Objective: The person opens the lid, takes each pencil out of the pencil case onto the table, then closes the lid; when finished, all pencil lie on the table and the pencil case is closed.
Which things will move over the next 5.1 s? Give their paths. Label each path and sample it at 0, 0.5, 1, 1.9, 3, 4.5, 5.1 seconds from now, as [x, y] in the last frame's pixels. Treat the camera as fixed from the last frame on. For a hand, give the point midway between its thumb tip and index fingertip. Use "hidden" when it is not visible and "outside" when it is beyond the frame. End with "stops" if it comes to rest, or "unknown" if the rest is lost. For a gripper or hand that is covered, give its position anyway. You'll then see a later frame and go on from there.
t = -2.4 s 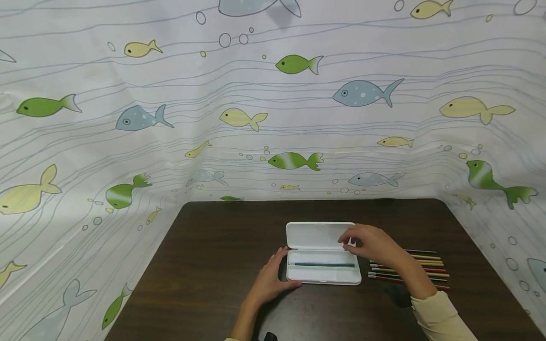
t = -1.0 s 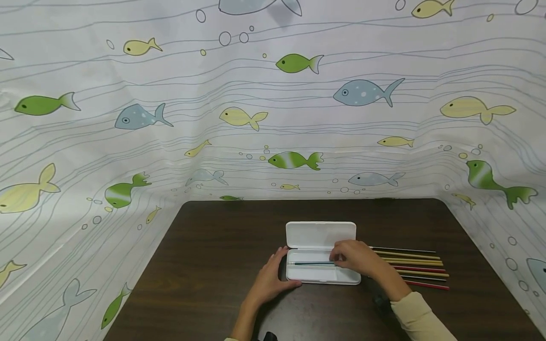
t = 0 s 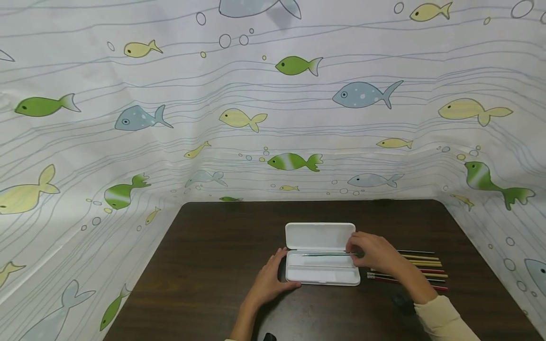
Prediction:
teal green pencil: [333, 255] [375, 256] [402, 259] [403, 285] [418, 289] stops
right hand: [349, 260] [395, 265] [427, 271] [422, 295] [381, 264] [340, 267] [337, 269]

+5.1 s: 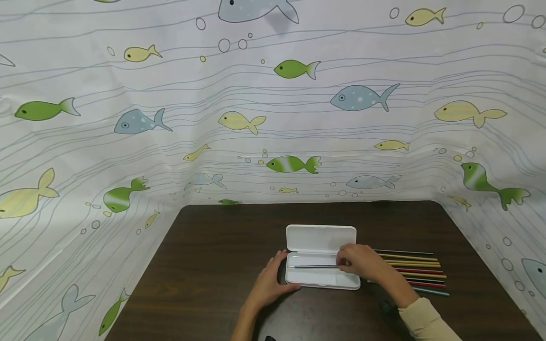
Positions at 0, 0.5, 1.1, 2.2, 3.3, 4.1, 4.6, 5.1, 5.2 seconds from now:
black pencil: [322, 266] [325, 255] [343, 259] [410, 281] [408, 290] [395, 288] stops
right hand: [336, 271] [343, 261] [364, 265] [432, 292] [431, 302] [421, 274] [360, 235] [349, 232] [349, 232]

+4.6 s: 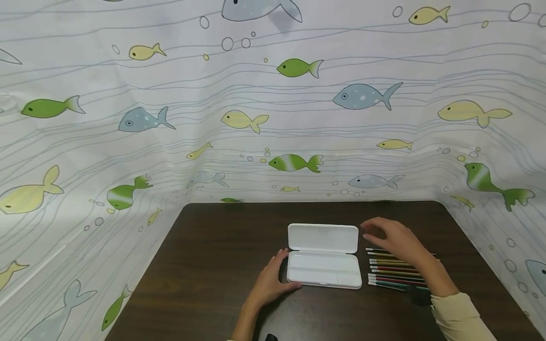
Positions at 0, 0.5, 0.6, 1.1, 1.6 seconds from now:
white pencil case lid: [322, 238] [323, 238] [323, 238] [322, 240] [323, 257]
right hand: [362, 235] [350, 231] [350, 231] [351, 236] [351, 271]

